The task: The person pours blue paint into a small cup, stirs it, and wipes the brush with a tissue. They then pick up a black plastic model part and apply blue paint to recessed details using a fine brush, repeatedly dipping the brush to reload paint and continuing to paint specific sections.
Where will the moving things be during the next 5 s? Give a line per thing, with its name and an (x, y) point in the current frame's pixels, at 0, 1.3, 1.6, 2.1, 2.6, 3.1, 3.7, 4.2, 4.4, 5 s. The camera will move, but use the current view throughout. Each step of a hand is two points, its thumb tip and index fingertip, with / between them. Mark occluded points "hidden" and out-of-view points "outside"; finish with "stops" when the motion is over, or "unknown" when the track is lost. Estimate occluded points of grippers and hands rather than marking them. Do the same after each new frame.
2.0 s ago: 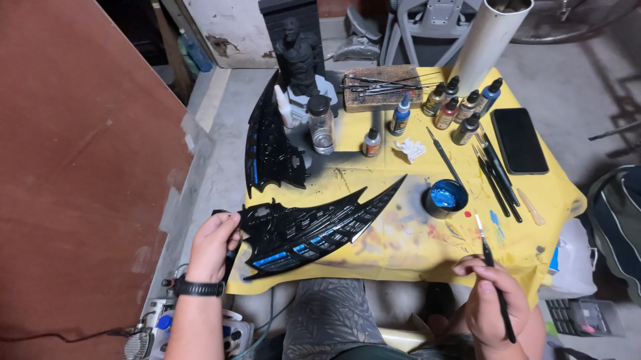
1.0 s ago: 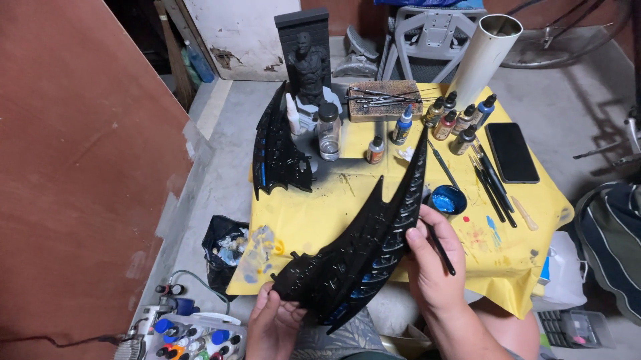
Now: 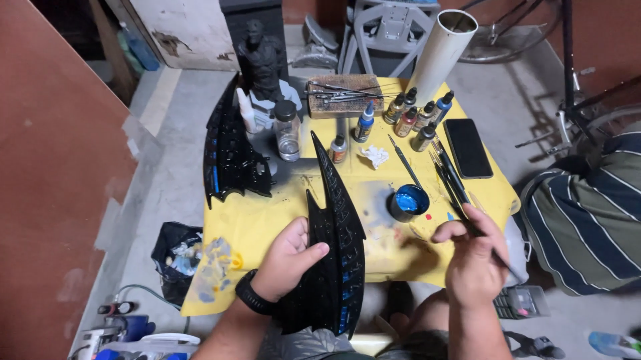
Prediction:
black wing-shaped model part: (333, 250) (349, 227) (347, 227) (346, 245) (333, 264) (298, 265) stops
fine black-handled paintbrush: (488, 246) (447, 204) (480, 218) (455, 277) (472, 318) (456, 343) (436, 338) (428, 346) (425, 345) (424, 343)
left hand: (327, 246)/(328, 229) (338, 227)/(339, 212) (335, 225)/(337, 209) (333, 236)/(333, 219) (314, 257)/(315, 233) (263, 254)/(257, 223) (263, 258)/(261, 230) stops
right hand: (485, 241)/(470, 209) (433, 196)/(432, 200) (480, 215)/(469, 207) (429, 267)/(436, 260) (441, 307)/(449, 301) (425, 329)/(424, 318) (398, 318)/(403, 312) (393, 319)/(398, 313) (387, 315)/(393, 309) (383, 310)/(389, 306)

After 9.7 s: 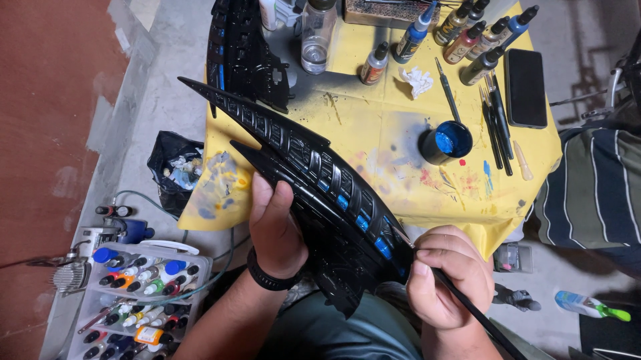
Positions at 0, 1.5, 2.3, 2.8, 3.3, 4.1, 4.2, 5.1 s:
black wing-shaped model part: (322, 199) (304, 191) (312, 180) (311, 177) (325, 184) stops
fine black-handled paintbrush: (459, 296) (532, 235) (488, 138) (530, 164) (481, 268) (487, 273) (496, 270) (530, 191)
left hand: (285, 188)/(277, 145) (272, 177)/(267, 140) (277, 169)/(266, 140) (272, 168)/(260, 136) (283, 169)/(288, 142) (288, 172)/(294, 148) (288, 171)/(291, 146) (288, 169)/(272, 139)
right hand: (418, 258)/(425, 255) (500, 215)/(500, 209) (472, 140)/(473, 135) (513, 157)/(498, 167) (453, 256)/(451, 237) (445, 245)/(447, 238) (454, 242)/(456, 235) (497, 172)/(500, 167)

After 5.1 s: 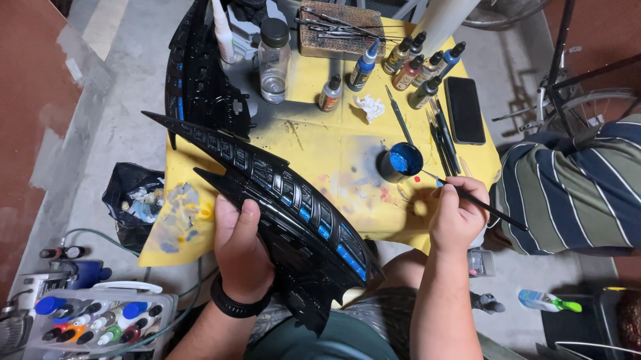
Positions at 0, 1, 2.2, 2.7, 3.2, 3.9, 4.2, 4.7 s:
fine black-handled paintbrush: (475, 201) (439, 291) (430, 295) stops
left hand: (249, 196)/(233, 168) (252, 201)/(256, 177) (254, 202)/(253, 182) (255, 202)/(253, 180) (255, 201)/(252, 173) stops
right hand: (446, 186)/(447, 182) (401, 267)/(406, 260) (393, 262)/(394, 260) stops

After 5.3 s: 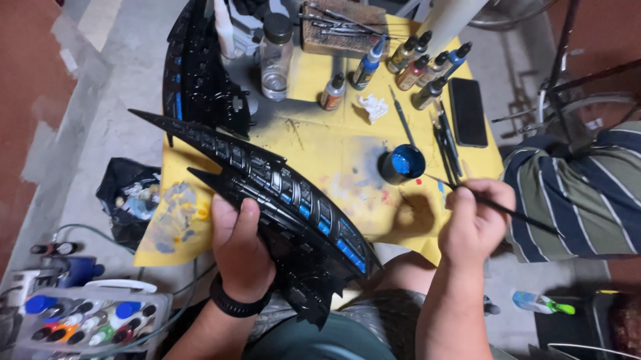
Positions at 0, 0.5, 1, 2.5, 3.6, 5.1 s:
black wing-shaped model part: (283, 210) (279, 211) (279, 211) (273, 238) stops
fine black-handled paintbrush: (489, 202) (444, 161) (473, 175) (420, 334) (409, 327) (411, 324)
left hand: (250, 204)/(244, 179) (245, 205)/(233, 177) (243, 205)/(230, 180) (238, 237)/(213, 184) (234, 239)/(207, 179) (237, 238)/(211, 178)
right hand: (467, 192)/(470, 188) (425, 163)/(423, 163) (453, 170)/(450, 171) (398, 323)/(407, 311) (381, 305)/(391, 297) (381, 307)/(390, 294)

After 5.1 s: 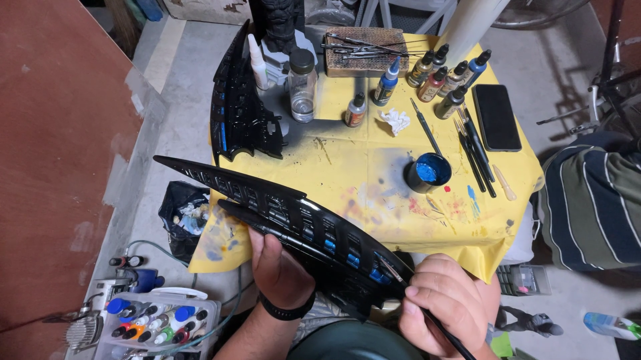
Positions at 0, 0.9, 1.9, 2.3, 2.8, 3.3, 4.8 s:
fine black-handled paintbrush: (433, 318) (436, 319) (434, 318) (434, 317) (437, 317) (439, 317) (445, 323)
right hand: (403, 301)/(411, 290) (408, 299)/(416, 291) (405, 297)/(414, 289) (406, 296)/(413, 288) (407, 298)/(416, 287) (411, 295)/(418, 287) (419, 302)/(425, 293)

